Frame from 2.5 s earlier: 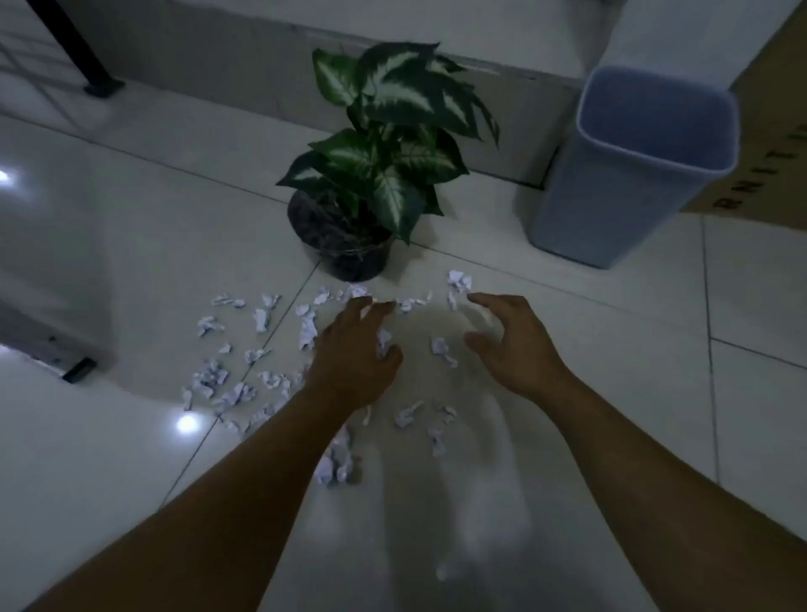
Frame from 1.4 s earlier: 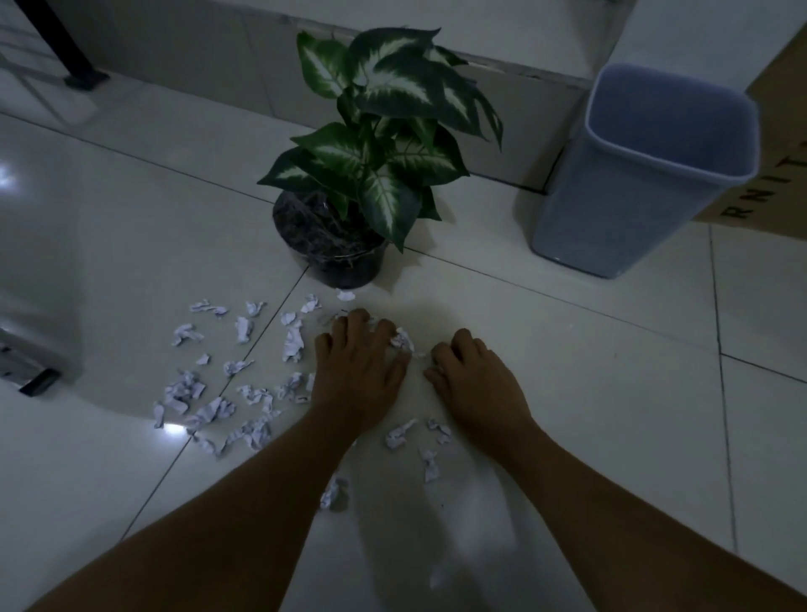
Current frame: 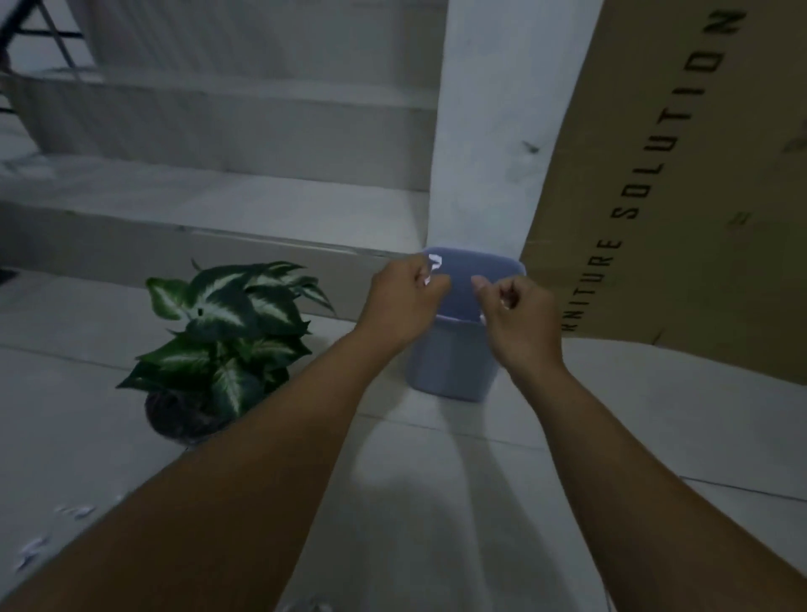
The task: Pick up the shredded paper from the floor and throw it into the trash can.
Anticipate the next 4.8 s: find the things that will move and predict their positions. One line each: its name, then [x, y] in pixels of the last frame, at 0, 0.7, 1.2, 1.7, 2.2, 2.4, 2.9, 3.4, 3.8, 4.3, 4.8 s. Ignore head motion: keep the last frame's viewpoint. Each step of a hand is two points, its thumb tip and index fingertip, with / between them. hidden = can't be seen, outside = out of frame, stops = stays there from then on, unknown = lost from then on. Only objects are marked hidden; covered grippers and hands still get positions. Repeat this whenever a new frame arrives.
handful of white paper scraps: outside outside outside hidden hidden hidden [236, 611] [352, 406] [438, 251] hidden hidden
handful of white paper scraps: outside outside outside outside outside outside outside [412, 422] [486, 286] hidden hidden
left hand: [436, 281]/[419, 291] [461, 254]/[456, 258] [308, 388]/[318, 373] outside/[213, 599] outside/[259, 598] outside outside/[241, 596] [353, 409]/[357, 399] [441, 265]/[446, 256] [469, 245]/[461, 233] [319, 390]/[327, 365]
right hand: [479, 277]/[488, 309] [497, 272]/[488, 267] [381, 409]/[373, 392] outside/[256, 594] outside outside outside [392, 414]/[405, 440] [466, 288]/[486, 294] [498, 287]/[489, 264] [396, 392]/[388, 371]

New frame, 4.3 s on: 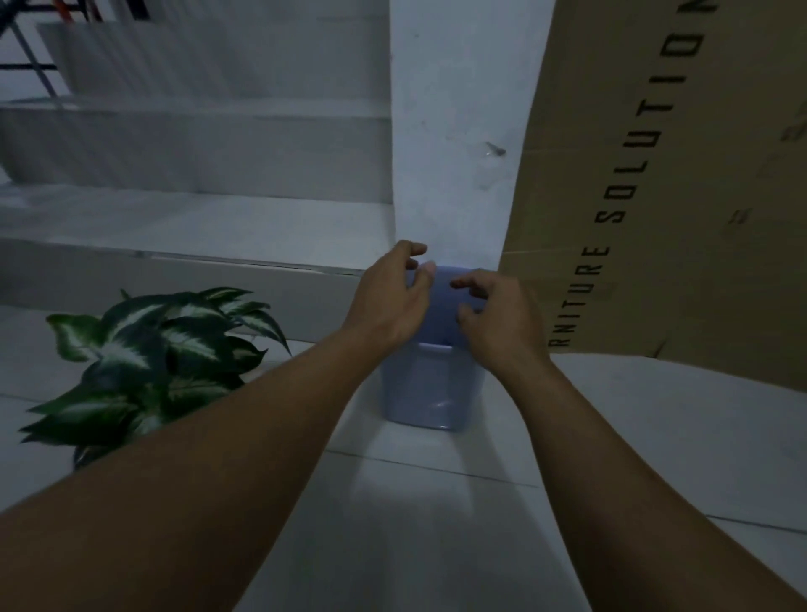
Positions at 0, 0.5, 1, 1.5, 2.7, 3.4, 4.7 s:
handful of white paper scraps: [97, 594] [97, 594] [97, 594] [97, 594] hidden [224, 568] hidden
left hand: [429, 260]/[424, 248] [226, 448]/[236, 416] outside/[21, 605] outside/[50, 564] outside [151, 537]/[110, 598] [392, 263]/[398, 268]
right hand: [467, 306]/[456, 280] [337, 440]/[326, 415] outside outside/[103, 546] outside [210, 588]/[219, 570] [449, 314]/[431, 289]

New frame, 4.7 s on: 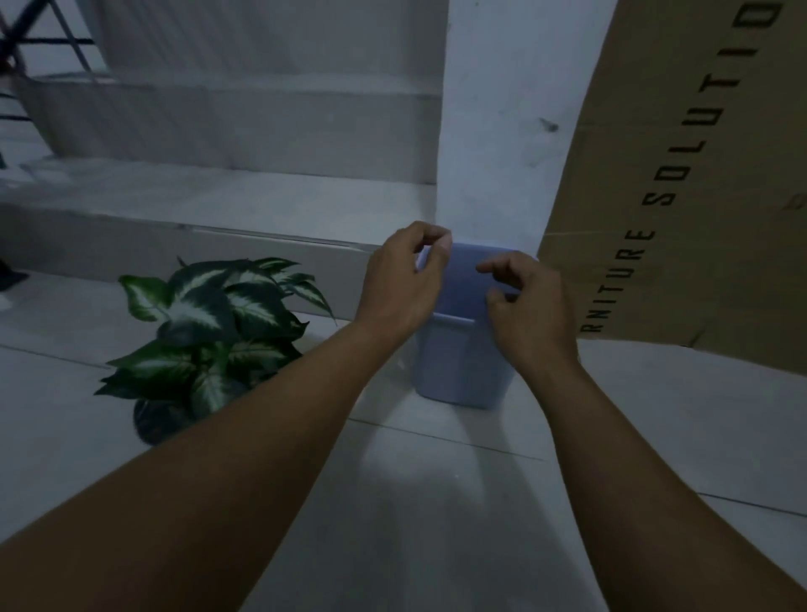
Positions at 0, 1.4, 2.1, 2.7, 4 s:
handful of white paper scraps: outside outside hidden hidden [100, 597]
few white paper scraps: hidden outside outside outside [204, 590]
left hand: [444, 237]/[447, 243] outside/[1, 560] [67, 581]/[62, 588] [61, 591]/[75, 589] [162, 510]/[116, 574]
right hand: [496, 291]/[479, 265] [215, 576]/[167, 509] [198, 553]/[176, 518] outside/[135, 602] [198, 595]/[234, 599]

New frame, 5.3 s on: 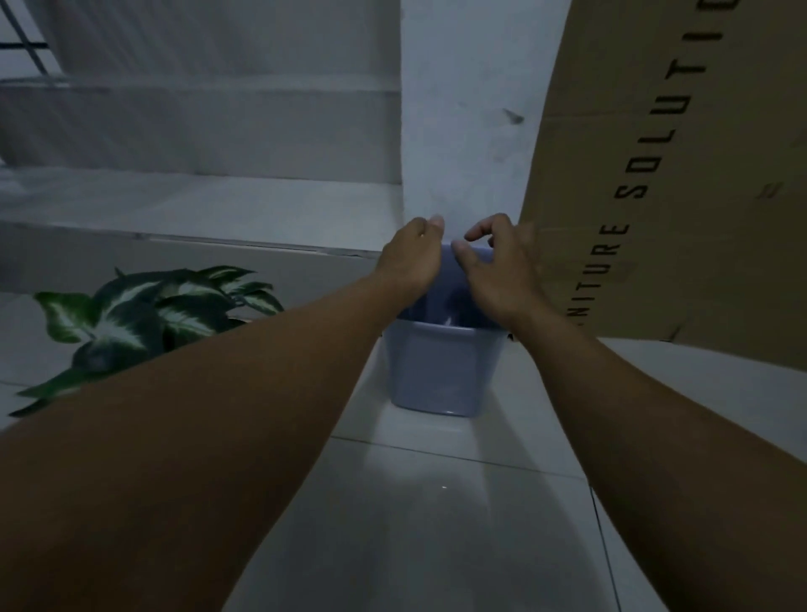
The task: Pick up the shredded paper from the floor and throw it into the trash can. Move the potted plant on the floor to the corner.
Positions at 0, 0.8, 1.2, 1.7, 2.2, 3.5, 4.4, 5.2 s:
potted plant in black pot: [139, 331] [139, 331] [139, 331] [135, 397] [167, 380] [654, 31] hidden hidden
left hand: [435, 217]/[441, 233] [166, 425]/[178, 428] outside [83, 440]/[88, 415] [139, 449]/[124, 402] [711, 304]/[560, 101] unknown
right hand: [458, 242]/[469, 239] [323, 422]/[315, 415] [159, 527]/[179, 490] [143, 478]/[175, 425] [214, 427]/[253, 387] outside/[785, 158] unknown

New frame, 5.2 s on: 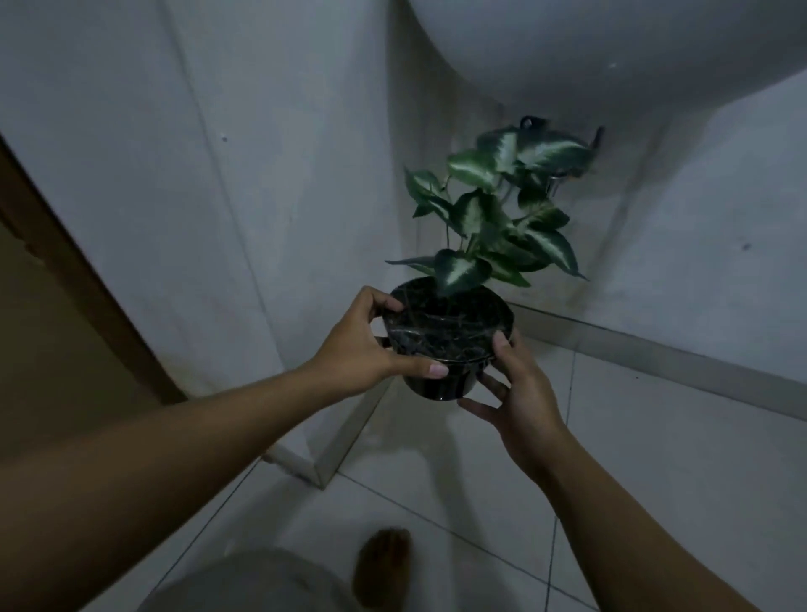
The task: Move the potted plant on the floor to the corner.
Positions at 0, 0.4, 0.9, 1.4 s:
potted plant in black pot: [464, 278] [461, 287] [460, 295] [459, 296]
left hand: [442, 364]/[400, 313] [447, 347]/[415, 308] [451, 339]/[427, 312] [452, 335]/[430, 309]
right hand: [495, 330]/[493, 312] [485, 325]/[482, 312] [476, 322]/[477, 310] [471, 317]/[473, 308]

